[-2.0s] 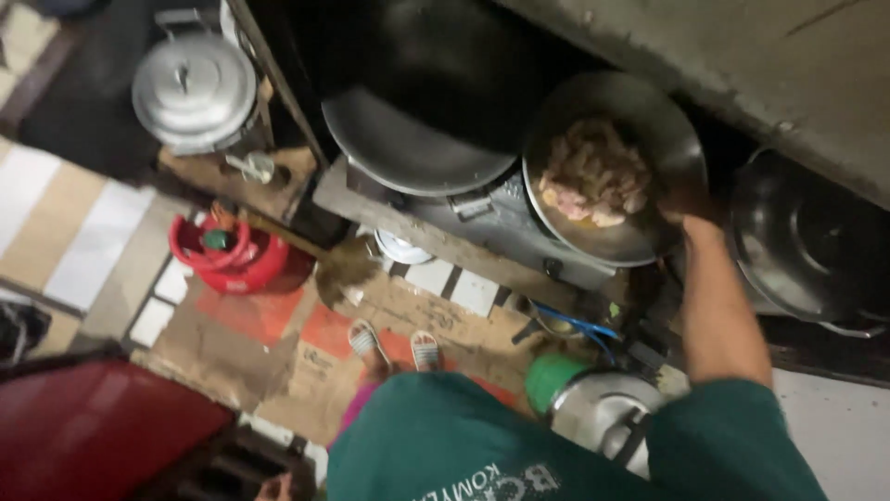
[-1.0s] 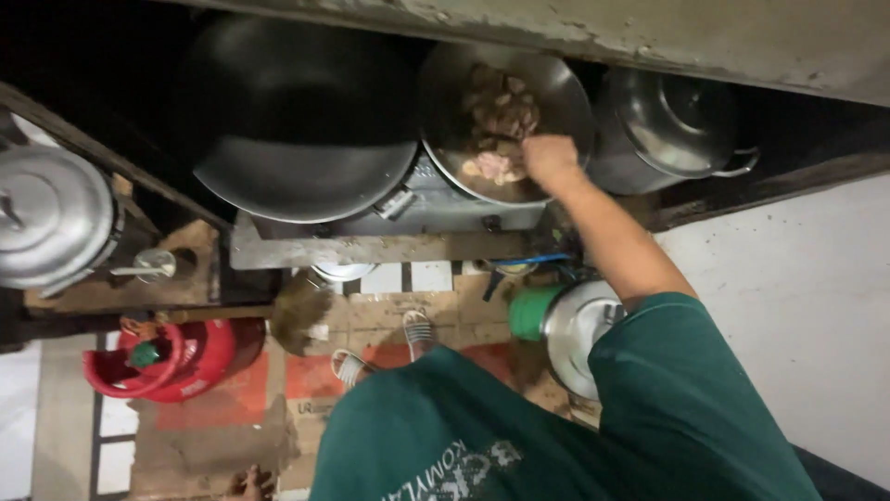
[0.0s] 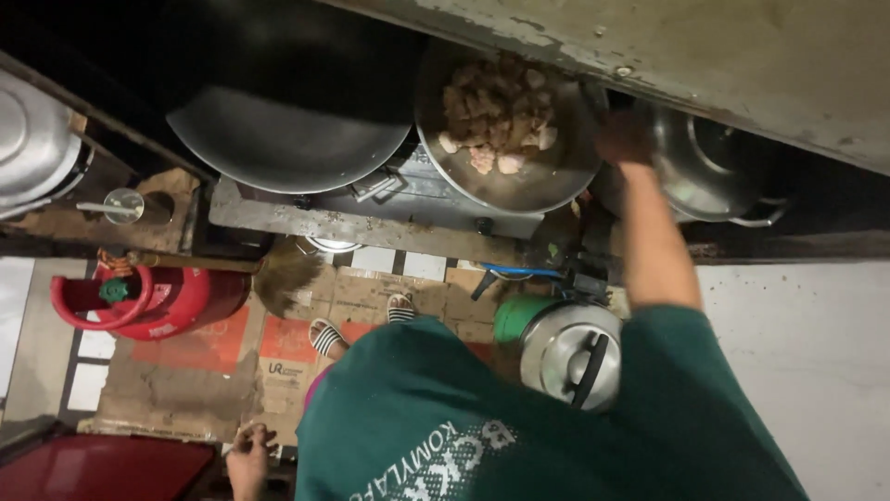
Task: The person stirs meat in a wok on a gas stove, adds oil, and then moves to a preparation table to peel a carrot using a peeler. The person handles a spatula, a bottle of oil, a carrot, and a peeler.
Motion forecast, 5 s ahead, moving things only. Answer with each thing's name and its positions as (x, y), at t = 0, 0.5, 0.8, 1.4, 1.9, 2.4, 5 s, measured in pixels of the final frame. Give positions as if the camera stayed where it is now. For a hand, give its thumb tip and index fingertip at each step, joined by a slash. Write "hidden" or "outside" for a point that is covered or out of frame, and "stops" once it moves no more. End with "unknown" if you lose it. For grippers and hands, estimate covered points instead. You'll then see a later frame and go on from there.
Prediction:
metal spatula: (591, 97) (561, 119) (542, 132) (545, 158) (506, 116) (577, 141) (501, 204)
left hand: (262, 424)/(265, 427) (262, 442)/(266, 455) (252, 408)/(256, 414) (248, 413)/(252, 418) (265, 426)/(269, 429) (260, 408)/(262, 414) outside
right hand: (579, 117)/(584, 124) (590, 141)/(593, 146) (577, 166)/(574, 164) (572, 184)/(568, 175) (543, 146)/(550, 140) (605, 165)/(616, 170) (188, 230)/(172, 186)

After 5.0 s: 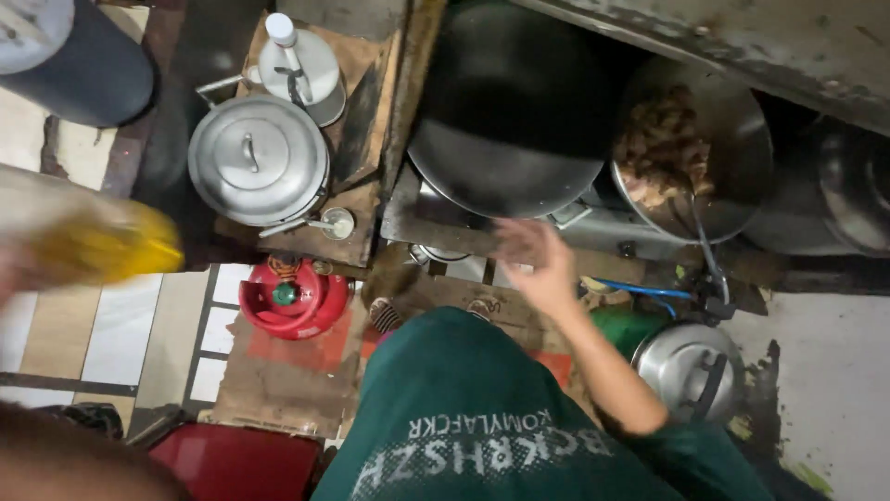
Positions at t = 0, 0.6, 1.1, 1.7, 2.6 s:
plastic bottle of cooking oil: (76, 234) (535, 253) (570, 256) (579, 250) (573, 259)
left hand: (136, 296)/(18, 239) (505, 282)/(459, 222) (373, 371)/(351, 362) (359, 356)/(347, 357) (360, 360)/(350, 361)
right hand: (503, 262)/(507, 226) (530, 284)/(546, 216) (568, 256)/(576, 232) (575, 249)/(580, 225) (573, 263)/(583, 236)

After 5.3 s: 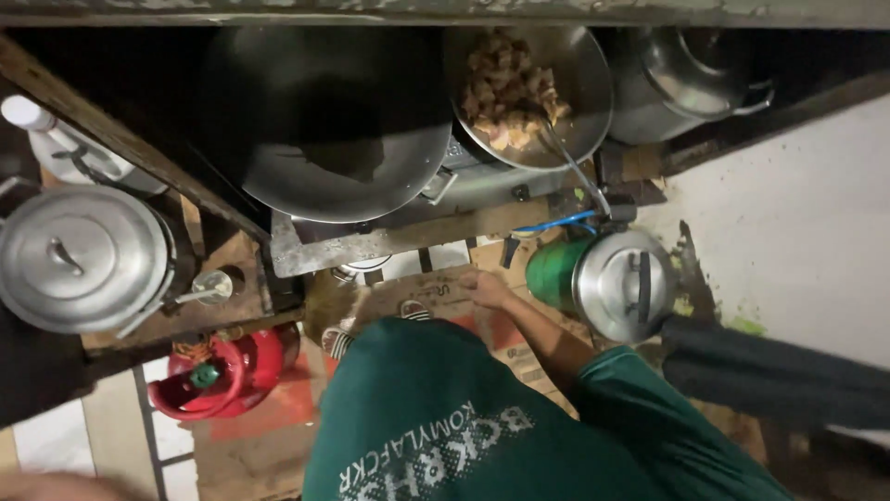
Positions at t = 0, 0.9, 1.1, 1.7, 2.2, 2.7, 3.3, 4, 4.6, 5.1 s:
metal spatula: (570, 160) (584, 49) (563, 57) (603, 105) (560, 213) (546, 266) (439, 381) (450, 388) (387, 383) (344, 442)
steel lid with black handle: (627, 285) (627, 285) (627, 285) (627, 285) (627, 285) (627, 285) (632, 284) (638, 285) (664, 294) (576, 138)
left hand: (84, 450)/(82, 437) (326, 432)/(321, 432) (375, 459)/(372, 465) (322, 438)/(318, 436) (466, 327)/(455, 322) (574, 285)/(572, 282) (468, 424)/(465, 425) (483, 429)/(474, 434) (408, 426)/(404, 431) (379, 472)/(381, 474)
right hand: (459, 288)/(459, 282) (591, 93)/(595, 97) (561, 80)/(553, 62) (617, 119)/(614, 110) (571, 252)/(568, 249) (578, 306)/(563, 294) (646, 295)/(658, 289) (646, 298)/(658, 296) (683, 324)/(697, 308) (621, 102)/(632, 74)

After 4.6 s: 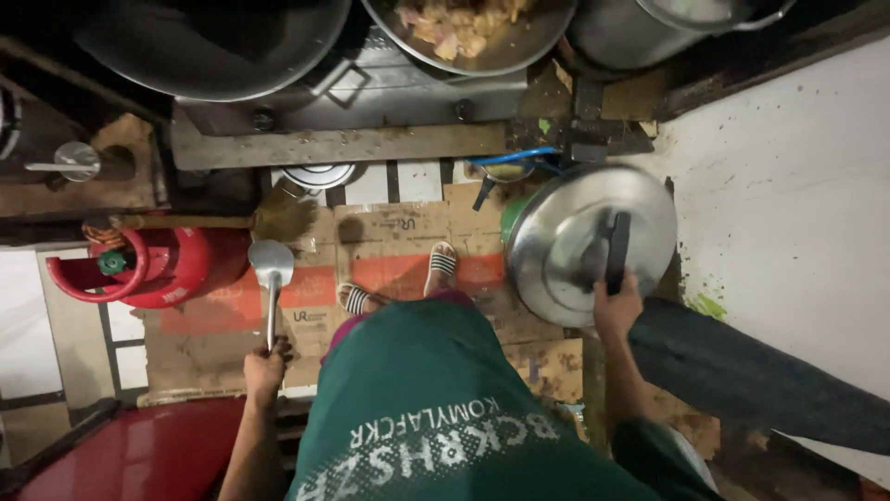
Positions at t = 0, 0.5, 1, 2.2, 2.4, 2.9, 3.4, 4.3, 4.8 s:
metal spatula: (271, 292) (221, 343) (294, 376) outside outside outside outside stops
steel lid with black handle: (594, 246) (490, 20) outside hidden hidden hidden hidden hidden hidden
left hand: (284, 338)/(284, 343) (252, 377)/(257, 380) (325, 396)/(331, 397) outside outside outside outside outside outside
right hand: (601, 280)/(622, 266) outside outside (258, 319)/(252, 314) (274, 348)/(272, 336) (278, 326)/(284, 306) (253, 355)/(258, 343) (274, 352)/(283, 330) (255, 353)/(264, 333)

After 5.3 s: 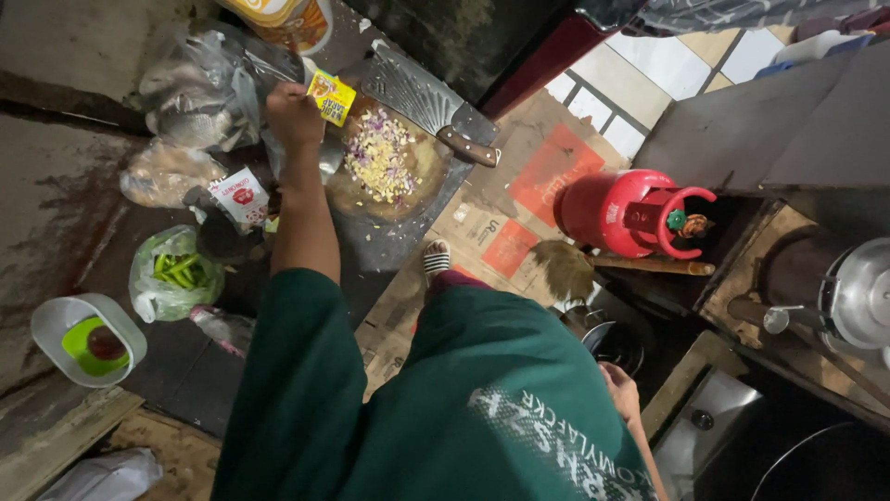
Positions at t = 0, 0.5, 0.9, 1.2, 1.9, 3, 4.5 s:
cleaver with wooden handle: (426, 102) (426, 102) (426, 102) (426, 102) (426, 102) (426, 102) (404, 166)
left hand: (299, 98)/(310, 93) (312, 92)/(301, 88) (365, 198)/(357, 194) (418, 321)/(416, 329) (459, 373)/(468, 389) (428, 362)/(427, 374) (388, 410)/(384, 406)
right hand: (599, 365)/(596, 364) (600, 352)/(598, 352) (619, 242)/(616, 238) outside unknown

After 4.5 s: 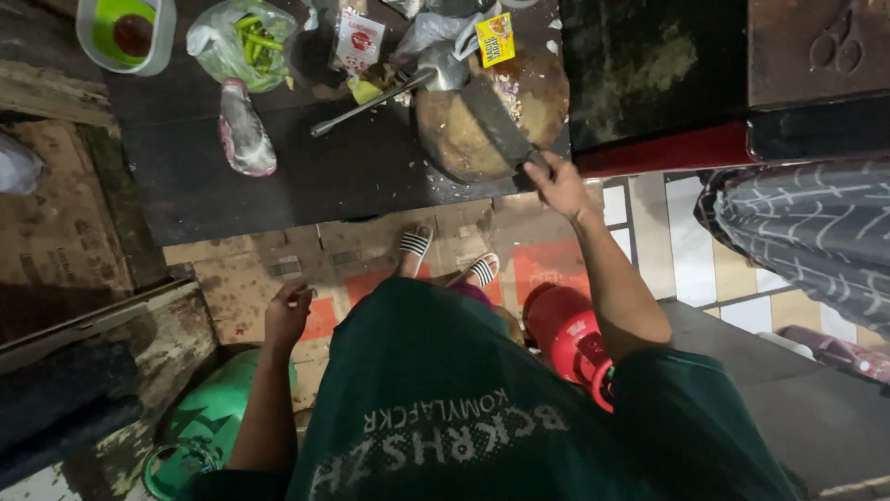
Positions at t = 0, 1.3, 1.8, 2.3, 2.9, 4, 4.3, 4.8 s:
cleaver with wooden handle: (503, 128) (544, 109) stops
red refrigerator door: (737, 142) (737, 142) (737, 142) (734, 152) (842, 234) outside outside outside
orange carrot: hidden hidden hidden hidden (820, 178) outside outside outside
left hand: (308, 291)/(303, 288) (308, 314)/(303, 312) (309, 293)/(308, 293) (328, 238)/(328, 236) (446, 235)/(445, 231) (798, 269)/(837, 260) (789, 281)/(822, 261) (761, 268)/(761, 225)
right hand: (522, 168)/(526, 167) (528, 164)/(549, 141) (551, 189)/(572, 170) (782, 145)/(805, 139) (789, 242)/(809, 257) outside outside outside

